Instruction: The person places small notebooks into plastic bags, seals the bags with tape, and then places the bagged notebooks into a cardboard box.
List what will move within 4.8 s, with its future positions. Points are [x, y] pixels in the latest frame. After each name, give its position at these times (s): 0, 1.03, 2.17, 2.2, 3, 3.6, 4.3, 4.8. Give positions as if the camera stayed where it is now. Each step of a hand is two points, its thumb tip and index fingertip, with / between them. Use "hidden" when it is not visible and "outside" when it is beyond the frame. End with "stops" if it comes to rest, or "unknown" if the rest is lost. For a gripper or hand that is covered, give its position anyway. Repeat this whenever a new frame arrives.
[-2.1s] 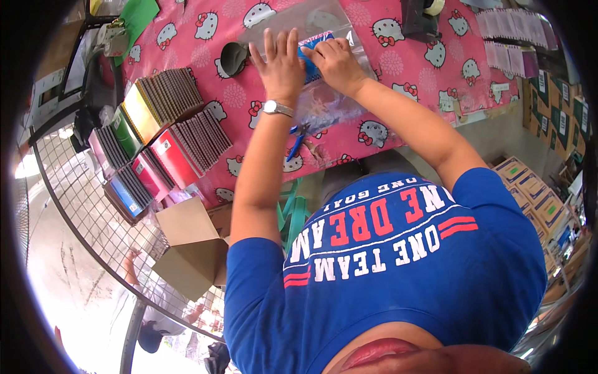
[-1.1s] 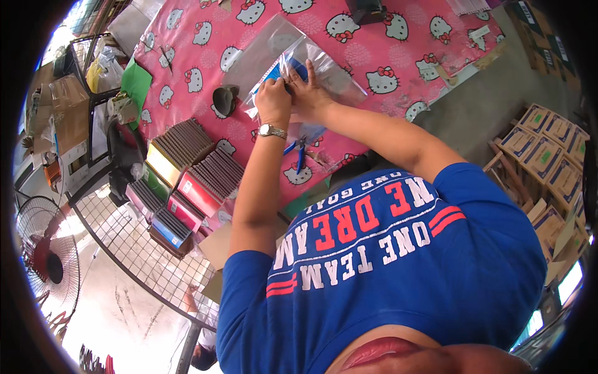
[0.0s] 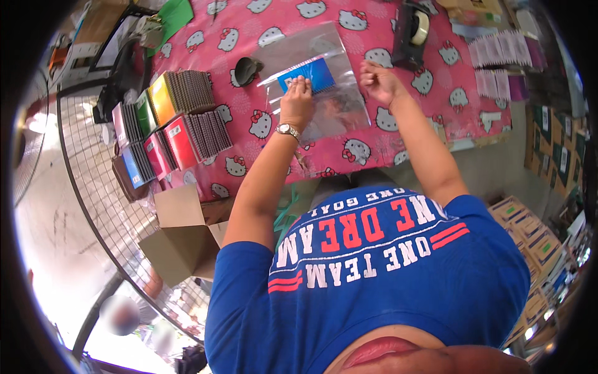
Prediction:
bundle of small spiral notebooks: [307, 78] [310, 80] [315, 108] [315, 108] [307, 112] [311, 127] [308, 116] [310, 119]
clear plastic wrapper: [307, 76] [309, 78] [312, 107] [313, 107] [304, 107] [310, 123] [307, 114] [310, 118]
left hand: [306, 95]/[305, 80] [296, 72]/[286, 66] [301, 117]/[306, 96] [303, 116]/[307, 96] [304, 115]/[304, 109] [310, 131]/[303, 125] [302, 123]/[292, 109] [305, 121]/[301, 109]
right hand: [368, 62]/[367, 64] [320, 99]/[323, 101] [332, 99]/[316, 88] [331, 98]/[316, 88] [315, 104]/[317, 99] [314, 122]/[319, 116] [418, 49]/[418, 53] [347, 71]/[349, 74]

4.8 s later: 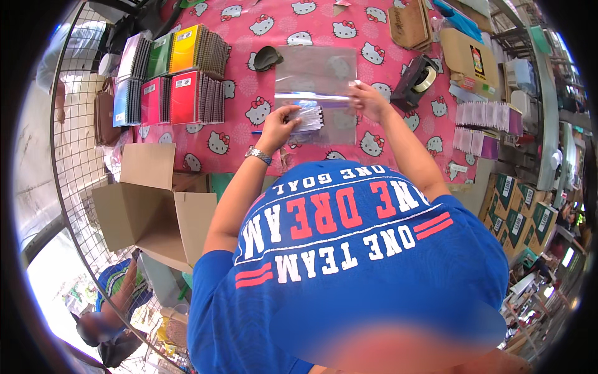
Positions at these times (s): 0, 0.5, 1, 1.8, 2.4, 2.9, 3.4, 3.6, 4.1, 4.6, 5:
bundle of small spiral notebooks: [306, 121] [312, 120] [310, 119] [321, 129] [323, 132] [316, 131] [324, 128] [318, 129] [325, 132] [329, 128] [490, 147]
clear plastic wrapper: [306, 120] [310, 118] [302, 116] [319, 128] [324, 129] [316, 129] [323, 127] [318, 128] [326, 131] [328, 127] [492, 148]
left hand: [301, 120]/[301, 109] [303, 125]/[304, 108] [299, 147]/[298, 126] [300, 123]/[311, 111] [315, 129]/[321, 123] [316, 136]/[315, 130] [318, 130]/[315, 119] [311, 134]/[311, 116] [316, 136]/[317, 123] [315, 131]/[322, 119] [315, 122]/[320, 111]
right hand: [354, 92]/[354, 95] [309, 110]/[318, 101] [329, 137]/[329, 102] [340, 133]/[336, 118] [333, 132]/[330, 125] [324, 136]/[328, 132] [418, 98]/[416, 102] [414, 103]/[412, 103] [325, 126]/[334, 112] [329, 140]/[335, 116] [510, 165]/[503, 160]

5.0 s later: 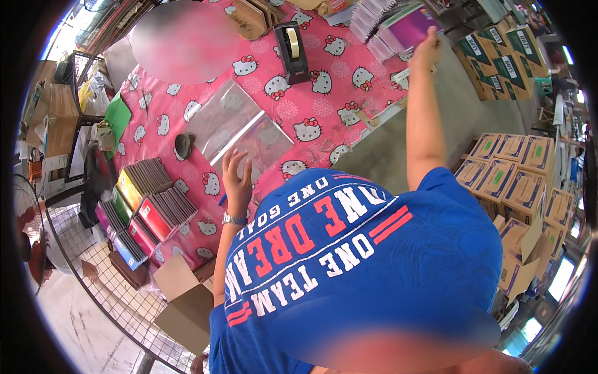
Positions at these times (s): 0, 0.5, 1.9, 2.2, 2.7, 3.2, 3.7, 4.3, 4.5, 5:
bundle of small spiral notebooks: [407, 31] [410, 22] [424, 27] stops
stack of assorted spiral notebooks: hidden hidden [127, 200] [141, 204] [175, 211] [187, 213] [193, 210] [201, 204] [202, 205] [196, 208]
green spiral notebooks: hidden hidden [87, 190] [89, 185] [148, 161] [145, 200] [198, 201] [205, 202] stops
yellow spiral notebooks: [129, 190] [129, 190] [129, 190] [129, 190] [164, 171] [144, 241] [164, 230] [161, 227] [139, 248] [188, 221]
left hand: [248, 162]/[244, 151] [239, 184]/[239, 178] [114, 196]/[108, 200] [121, 188]/[114, 189] [175, 225]/[169, 224] [166, 246]/[169, 222] [183, 218]/[180, 218] [198, 218]/[193, 217] [199, 222]/[195, 216] [190, 230]/[188, 214]
right hand: [435, 27]/[427, 29] [413, 34]/[424, 28] [82, 177]/[83, 166] [81, 163]/[86, 157] [142, 146]/[142, 129] [125, 197]/[123, 186] [169, 203]/[166, 190] [158, 210]/[152, 197] [130, 229]/[124, 224] [202, 212]/[179, 187]

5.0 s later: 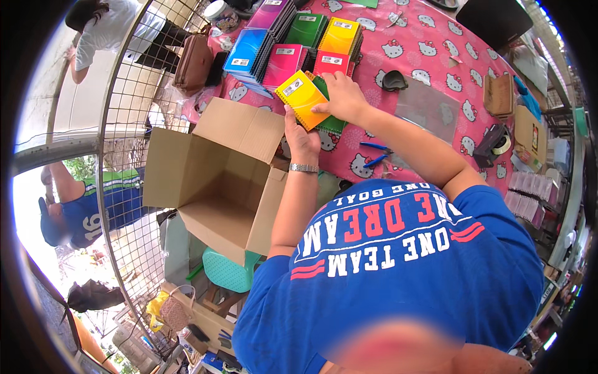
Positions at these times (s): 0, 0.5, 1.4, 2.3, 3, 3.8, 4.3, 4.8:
stack of assorted spiral notebooks: [313, 103] [308, 105] [312, 139] [331, 160] [295, 138] [332, 154] [405, 139] [388, 140]
green spiral notebooks: [332, 110] [355, 91] [312, 143] [339, 155] hidden hidden hidden hidden
yellow spiral notebooks: [304, 100] [304, 107] [286, 118] [313, 139] [263, 123] hidden hidden hidden
red spiral notebooks: [331, 65] [331, 65] [323, 103] [328, 173] [300, 140] hidden hidden hidden
pink spiral notebooks: [282, 65] [282, 65] [282, 65] [282, 65] [278, 79] [337, 186] hidden hidden
left hand: [284, 107]/[297, 98] [291, 112]/[291, 101] [302, 136]/[305, 121] [316, 166]/[320, 147] [269, 134]/[280, 126] [316, 150]/[328, 145] [394, 154]/[398, 128] [387, 154]/[388, 121]
right hand: [317, 111]/[327, 77] [361, 94]/[349, 57] [326, 96]/[316, 59] [317, 111]/[315, 113] [286, 72]/[280, 53] [358, 159]/[341, 139] [402, 156]/[437, 128] [385, 148]/[402, 125]

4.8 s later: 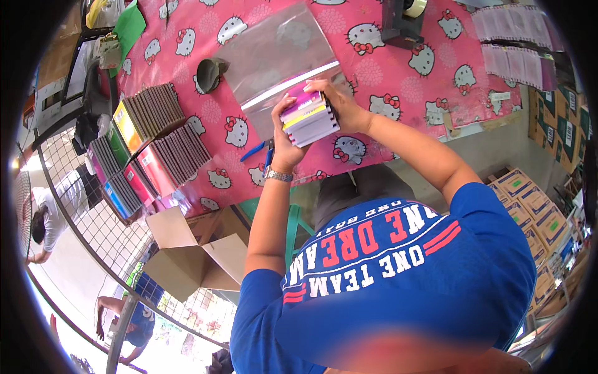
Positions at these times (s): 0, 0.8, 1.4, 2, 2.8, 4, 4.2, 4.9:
stack of assorted spiral notebooks: [309, 118] [307, 119] [286, 81] [287, 77] [292, 74] stops
clear plastic wrapper: [280, 65] [280, 65] [280, 65] [280, 65] [289, 82] [278, 69] [274, 67] [261, 63]
left hand: [321, 133]/[290, 100] [319, 138]/[293, 104] [269, 90]/[256, 66] [267, 79]/[260, 75] [280, 157]/[263, 141] [323, 113]/[305, 89] [320, 111]/[305, 87] [282, 85]/[274, 71]
right hand: [315, 124]/[309, 91] [319, 134]/[311, 81] [295, 59]/[315, 68] [308, 59]/[314, 64] [293, 127]/[296, 121] [265, 27]/[269, 22] [264, 33]/[263, 29] [282, 61]/[282, 58]

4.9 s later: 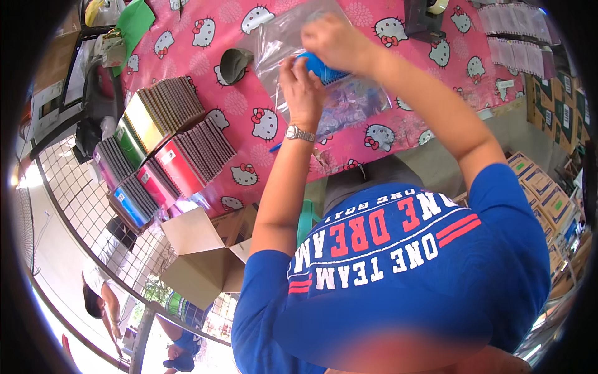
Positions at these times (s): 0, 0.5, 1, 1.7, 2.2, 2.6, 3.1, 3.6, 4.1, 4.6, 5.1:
stack of assorted spiral notebooks: [322, 65] [311, 65] [304, 69] [309, 64] [318, 60] [316, 62] [308, 60] [314, 62] [316, 62] [295, 73] [304, 74]
clear plastic wrapper: [294, 49] [303, 56] [305, 69] [309, 64] [321, 55] [323, 58] [312, 58] [312, 62] [314, 62] [293, 71] [300, 68]
dark stone weight: [235, 65] [235, 65] [268, 43] [242, 58] stops
left hand: [313, 72]/[306, 58] [233, 64]/[223, 60] [273, 32]/[267, 27] [255, 96]/[253, 87] [306, 64]/[303, 52] [311, 66]/[310, 65] [315, 73]/[307, 57] [319, 84]/[313, 65] [323, 90]/[316, 71] [284, 101]/[273, 80] [288, 71]/[290, 57]
right hand: [313, 48]/[313, 45] [323, 66]/[316, 64] [317, 69]/[311, 68] [321, 67]/[313, 64] [374, 50]/[370, 40] [302, 105]/[305, 69] [432, 26]/[428, 29] [347, 47]/[345, 50] [333, 57]/[328, 37] [309, 41]/[308, 49] [306, 65]/[294, 60]

